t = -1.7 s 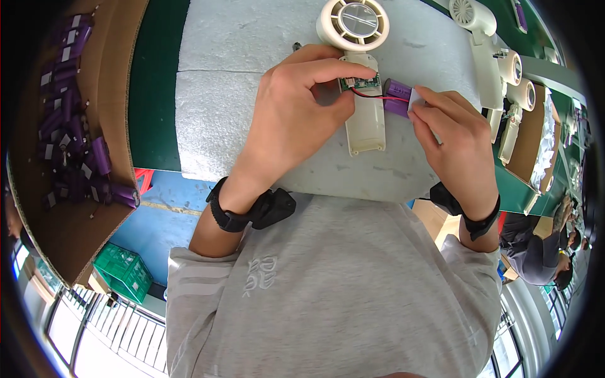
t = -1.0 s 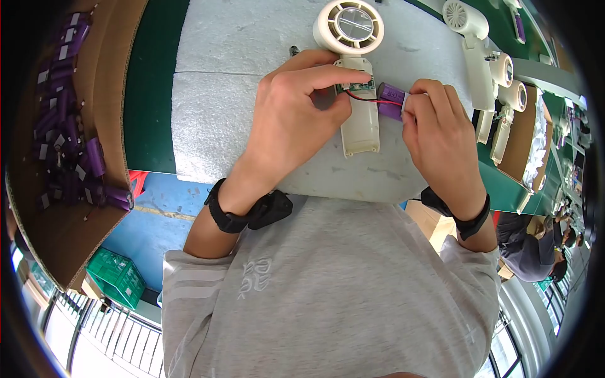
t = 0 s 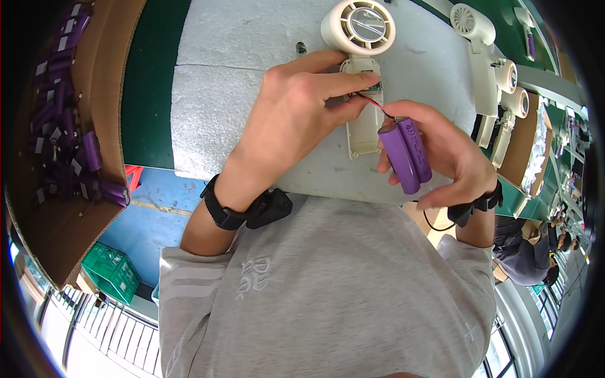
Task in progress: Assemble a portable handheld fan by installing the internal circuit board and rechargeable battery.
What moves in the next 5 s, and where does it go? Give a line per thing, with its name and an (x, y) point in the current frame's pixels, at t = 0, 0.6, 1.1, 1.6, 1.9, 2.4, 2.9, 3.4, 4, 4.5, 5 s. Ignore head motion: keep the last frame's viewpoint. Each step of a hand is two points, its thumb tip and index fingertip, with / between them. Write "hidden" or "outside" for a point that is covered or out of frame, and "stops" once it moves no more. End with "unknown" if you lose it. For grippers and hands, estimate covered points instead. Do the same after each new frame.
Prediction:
cream handheld fan body: (361, 66) (360, 69) (360, 71) (355, 76) (365, 8) hidden hidden hidden hidden hidden hidden
purple battery pack: (405, 155) (366, 135) (364, 129) (358, 128) (360, 53) outside outside hidden hidden hidden hidden
cream handheld fan body: (481, 59) (481, 59) (481, 59) (481, 59) (481, 59) (474, 40) (426, 74) (414, 79) (402, 85) (398, 84) (398, 80)
purple battery pack: hidden hidden hidden hidden hidden hidden outside (458, 114) (419, 122) (411, 124) (417, 124)
small green circuit board: hidden hidden hidden hidden hidden hidden hidden (366, 82) (370, 96) (373, 85) (370, 85)
left hand: (352, 101)/(373, 76) (350, 100)/(374, 78) (344, 111)/(369, 78) (343, 124)/(363, 79) (322, 98)/(329, 35) (99, 12)/outside unknown
right hand: (409, 190)/(381, 111) (369, 165)/(369, 112) (370, 159)/(373, 125) (363, 156)/(360, 102) (370, 80)/(382, 28) (469, 65)/(480, 32) (386, 123)/(380, 93) (446, 76)/(433, 74) (392, 113)/(395, 102) (394, 120)/(396, 102) (390, 112)/(398, 87)

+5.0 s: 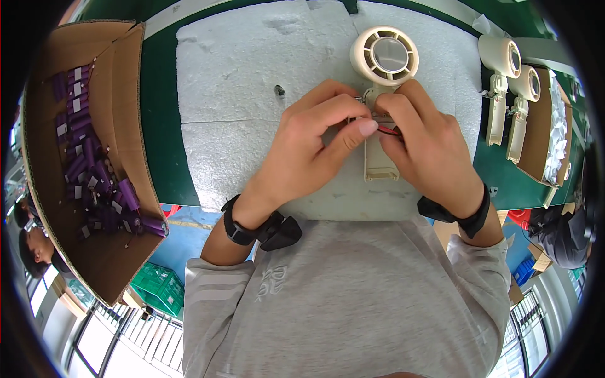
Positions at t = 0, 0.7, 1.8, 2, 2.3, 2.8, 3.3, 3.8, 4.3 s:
purple battery pack: (412, 137) (420, 135) (413, 124) (414, 123) (411, 125) (419, 122) (419, 131) (415, 133) (422, 121)
small green circuit board: (355, 109) (350, 112) (379, 101) (383, 101) (384, 105) (383, 101) (379, 108) (374, 107) (377, 118)
left hand: (364, 132)/(363, 122) (352, 135)/(361, 99) (350, 118)/(363, 92) (353, 116)/(368, 97) (352, 119)/(368, 101) (366, 115)/(379, 87) (362, 121)/(384, 88) (360, 113)/(384, 86) (366, 111)/(384, 97)
right hand: (384, 130)/(383, 105) (382, 133)/(382, 123) (380, 117)/(381, 86) (383, 115)/(381, 84) (383, 116)/(379, 90) (385, 109)/(387, 93) (390, 115)/(391, 102) (390, 114)/(387, 98) (393, 114)/(402, 91)

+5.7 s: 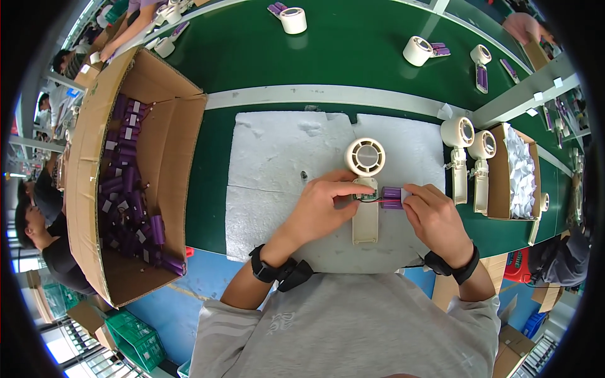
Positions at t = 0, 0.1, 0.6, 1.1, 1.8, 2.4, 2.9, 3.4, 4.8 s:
cream handheld fan body: (365, 185) (366, 187) (356, 182) (357, 183) (348, 181) (339, 176) (339, 170) (433, 40) (433, 40)
purple battery pack: (395, 198) (395, 199) (390, 197) (386, 230) (359, 221) (350, 209) (344, 206) (426, 51) (426, 51)
small green circuit board: (367, 196) (366, 197) (355, 190) (360, 192) (363, 191) hidden hidden hidden hidden
left hand: (354, 203)/(373, 191) (353, 205)/(372, 193) (345, 203)/(359, 188) (348, 203)/(361, 185) (348, 202)/(362, 185) (351, 221)/(363, 186) (348, 215)/(359, 175) (329, 188)/(333, 165) (140, 92)/(125, 90)
right hand: (410, 208)/(411, 202) (410, 207)/(411, 201) (430, 153)/(437, 126) (391, 257)/(365, 209) (367, 249)/(359, 211) (360, 236)/(362, 198) (362, 235)/(359, 195) (514, 125)/(527, 114) (387, 223)/(392, 185)

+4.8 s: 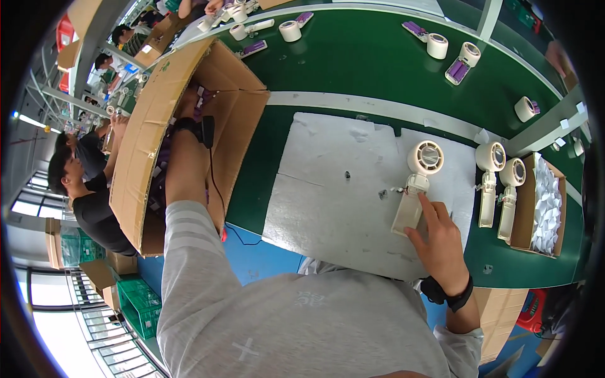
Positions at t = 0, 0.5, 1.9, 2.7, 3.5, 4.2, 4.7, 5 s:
purple battery pack: hidden (247, 111) (421, 216) (436, 212) (432, 217) (429, 210) (429, 203) (429, 208)
small green circuit board: (383, 194) (383, 194) (402, 190) (403, 190) (403, 194) (417, 198) stops
left hand: (203, 79)/(188, 75) (239, 113)/(237, 100) (393, 201)/(407, 193) (400, 208)/(405, 198) (398, 205)/(410, 185) (395, 202)/(411, 184) stops
right hand: (414, 231)/(423, 195) (418, 237)/(422, 204) (413, 206)/(415, 197) (418, 203)/(419, 195) (412, 208)/(416, 204) (413, 205)/(417, 181) (410, 200)/(417, 176) (413, 208)/(416, 182)

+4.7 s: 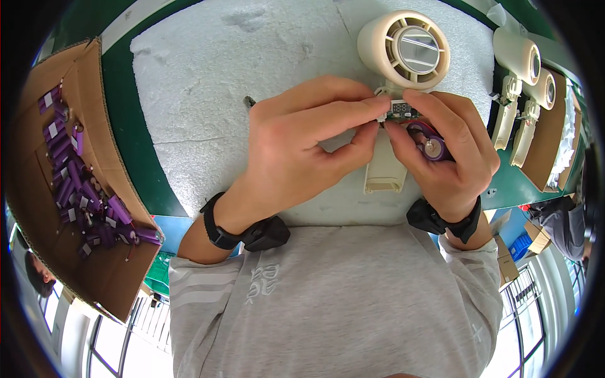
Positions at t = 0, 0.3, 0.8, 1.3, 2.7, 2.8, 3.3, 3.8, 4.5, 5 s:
cream handheld fan body: (393, 96) (392, 97) (390, 100) (396, 101) (403, 105) (391, 95) (387, 95) (383, 97) (374, 95) (334, 70)
purple battery pack: (430, 143) (426, 143) (427, 143) (440, 151) (438, 176) (422, 150) (424, 140) (418, 136) (410, 132) (402, 117)
small green circuit board: (401, 111) (399, 111) (397, 109) (400, 112) (407, 123) (391, 116) (385, 112) (380, 109) (374, 106) (339, 87)
left hand: (357, 123)/(384, 100) (357, 123)/(385, 102) (356, 114)/(382, 99) (367, 119)/(396, 95) (370, 120)/(409, 110) (366, 122)/(403, 106) (364, 120)/(392, 104) (361, 123)/(388, 105) (349, 121)/(374, 101) (323, 102)/(339, 77)
right hand: (387, 120)/(405, 90) (392, 128)/(401, 97) (393, 121)/(398, 89) (408, 121)/(414, 97) (422, 165)/(430, 132) (424, 159)/(431, 135) (441, 150)/(447, 140) (433, 151)/(437, 146) (427, 142)/(431, 139) (458, 50)/(484, 15)

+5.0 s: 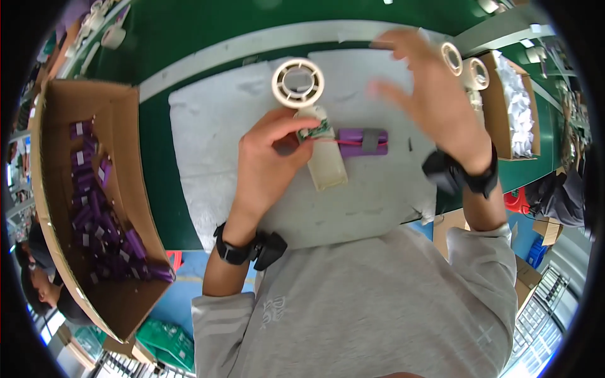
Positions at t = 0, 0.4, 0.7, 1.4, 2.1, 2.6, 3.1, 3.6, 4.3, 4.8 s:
cream handheld fan body: (311, 119) (320, 119) (329, 118) (341, 114) (344, 116) (336, 131) outside stops
purple battery pack: (363, 142) (370, 169) (369, 175) (346, 171) (350, 165) (344, 169) outside stops
cream handheld fan body: hidden hidden hidden hidden hidden hidden outside outside (331, 127) (322, 138)
small green circuit board: (316, 130) (321, 131) (327, 129) (329, 128) hidden hidden hidden hidden hidden hidden
left hand: (307, 144)/(314, 123) (312, 145)/(321, 122) (314, 147)/(325, 122) (315, 144)/(327, 121) (316, 152)/(325, 124) (319, 168)/(326, 130) (287, 129)/(275, 94) (295, 129)/(288, 100) (107, 148)/(109, 148) (316, 129)/(304, 113)
right hand: (387, 80)/(392, 47) (373, 180)/(345, 138) (378, 216)/(341, 143) (353, 194)/(329, 146) (345, 187)/(340, 155) (338, 185)/(326, 150) (292, 29)/outside outside (339, 99)/(353, 63) (364, 149)/(374, 123)

